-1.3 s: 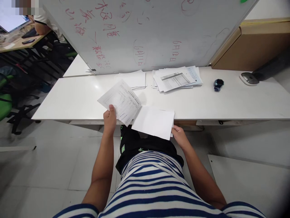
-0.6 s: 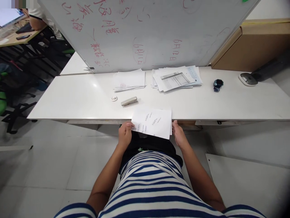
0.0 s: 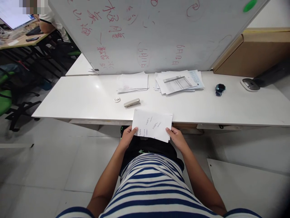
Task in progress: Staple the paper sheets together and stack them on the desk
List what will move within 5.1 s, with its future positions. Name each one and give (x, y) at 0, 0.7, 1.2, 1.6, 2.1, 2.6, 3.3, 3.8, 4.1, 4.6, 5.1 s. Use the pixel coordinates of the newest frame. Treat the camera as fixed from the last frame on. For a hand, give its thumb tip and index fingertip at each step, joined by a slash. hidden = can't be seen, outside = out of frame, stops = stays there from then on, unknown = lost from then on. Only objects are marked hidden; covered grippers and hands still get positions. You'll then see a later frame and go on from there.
white paper sheets with sparse text: (152, 125) (147, 120) (148, 111) (150, 110) (151, 114) (151, 112) (151, 119) (160, 122) (158, 121) (156, 121) (155, 122)
beige stapler: (132, 103) (132, 103) (132, 103) (132, 103) (132, 103) (132, 103) (132, 103) (133, 103) (135, 105) (136, 107) hidden
left hand: (137, 127)/(139, 127) (140, 125)/(139, 122) (139, 112)/(139, 110) (141, 111)/(140, 109) (142, 114)/(141, 115) (139, 112)/(140, 108) (137, 108)/(140, 108) (135, 104)/(133, 100) (134, 101)/(135, 104) (141, 94)/(141, 95) (141, 95)/(139, 96)
right hand: (166, 129)/(164, 130) (164, 127)/(161, 124) (159, 116)/(157, 110) (159, 116)/(157, 114) (159, 118)/(159, 117) (161, 115)/(160, 112) (161, 119)/(161, 119) (168, 124)/(168, 124) (167, 124)/(167, 122) (164, 123)/(164, 122) (163, 125)/(163, 123)

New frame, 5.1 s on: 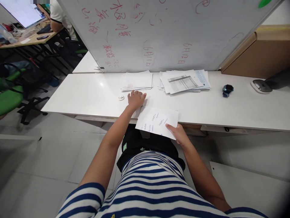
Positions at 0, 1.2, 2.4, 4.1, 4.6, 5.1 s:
white paper sheets with sparse text: (158, 121) (157, 121) (158, 121) (160, 90) hidden hidden
beige stapler: hidden hidden (140, 103) (132, 101) stops
left hand: (145, 94)/(143, 95) (145, 95)/(143, 96) (145, 93)/(142, 94) (140, 104)/(138, 101) stops
right hand: (166, 124)/(166, 123) (165, 124)/(165, 122) (166, 124)/(165, 122) (168, 93)/(171, 92) unknown

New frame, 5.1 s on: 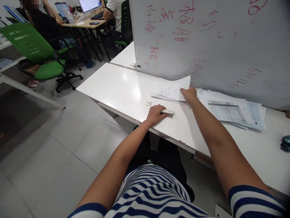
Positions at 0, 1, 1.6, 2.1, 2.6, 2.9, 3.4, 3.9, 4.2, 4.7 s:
paper sheets with gray printed table: (226, 111) (229, 111) (205, 140) (199, 143) (198, 142) (191, 147) (199, 151) (186, 144) (191, 155) (195, 153)
beige stapler: (166, 112) (168, 114) (165, 111) (168, 112) (176, 117) stops
left hand: (168, 115)/(165, 111) (166, 114)/(165, 110) (163, 111)/(161, 107) (164, 113)/(162, 104) (189, 149)/(196, 148) (183, 150)/(185, 152) (184, 139)/(176, 142) (168, 122)/(164, 124) (184, 167)/(191, 148) (188, 168)/(187, 159)

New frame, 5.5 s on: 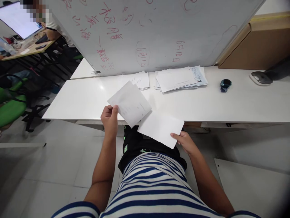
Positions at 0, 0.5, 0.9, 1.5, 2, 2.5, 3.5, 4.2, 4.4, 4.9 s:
paper sheets with gray printed table: (147, 117) (156, 125) (155, 124) (153, 129) (152, 130) (150, 106) (153, 117) (155, 124) (158, 123) (156, 117)
left hand: (117, 106)/(117, 110) (161, 134)/(159, 133) (138, 123)/(135, 124) (140, 127)/(142, 127) (142, 130)/(145, 129) (137, 107)/(137, 103) (142, 117)/(143, 117) (139, 119)/(140, 124) (130, 104)/(130, 101) (133, 100)/(135, 105)
right hand: (171, 133)/(171, 136) (168, 131)/(165, 131) (178, 124)/(169, 125) (166, 132)/(165, 129) (164, 134)/(164, 127) (160, 110)/(162, 105) (166, 120)/(165, 119) (168, 126)/(167, 125) (169, 125)/(169, 125) (167, 121)/(167, 120)

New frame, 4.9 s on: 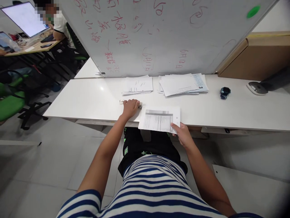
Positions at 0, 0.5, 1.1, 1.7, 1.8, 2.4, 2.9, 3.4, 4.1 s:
left hand: (138, 102)/(139, 106) (135, 96)/(138, 98) (140, 96)/(139, 96) stops

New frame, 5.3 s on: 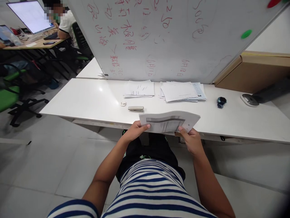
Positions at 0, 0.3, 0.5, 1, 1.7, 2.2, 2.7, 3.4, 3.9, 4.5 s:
paper sheets with gray printed table: (168, 122) (164, 119) (163, 119) (165, 115) (147, 87) (138, 86) (140, 90) stops
left hand: (150, 125)/(153, 125) (148, 119)/(150, 119) (147, 119)/(149, 119) (144, 118)/(145, 116) (129, 109)/(130, 106) stops
right hand: (179, 127)/(177, 125) (174, 123)/(173, 122) (174, 122)/(173, 121) (175, 122)/(174, 120) (157, 91)/(159, 94) (148, 88)/(148, 89) (156, 94)/(161, 89) (168, 100)/(169, 98) (174, 96)/(173, 98) (175, 96)/(175, 98)

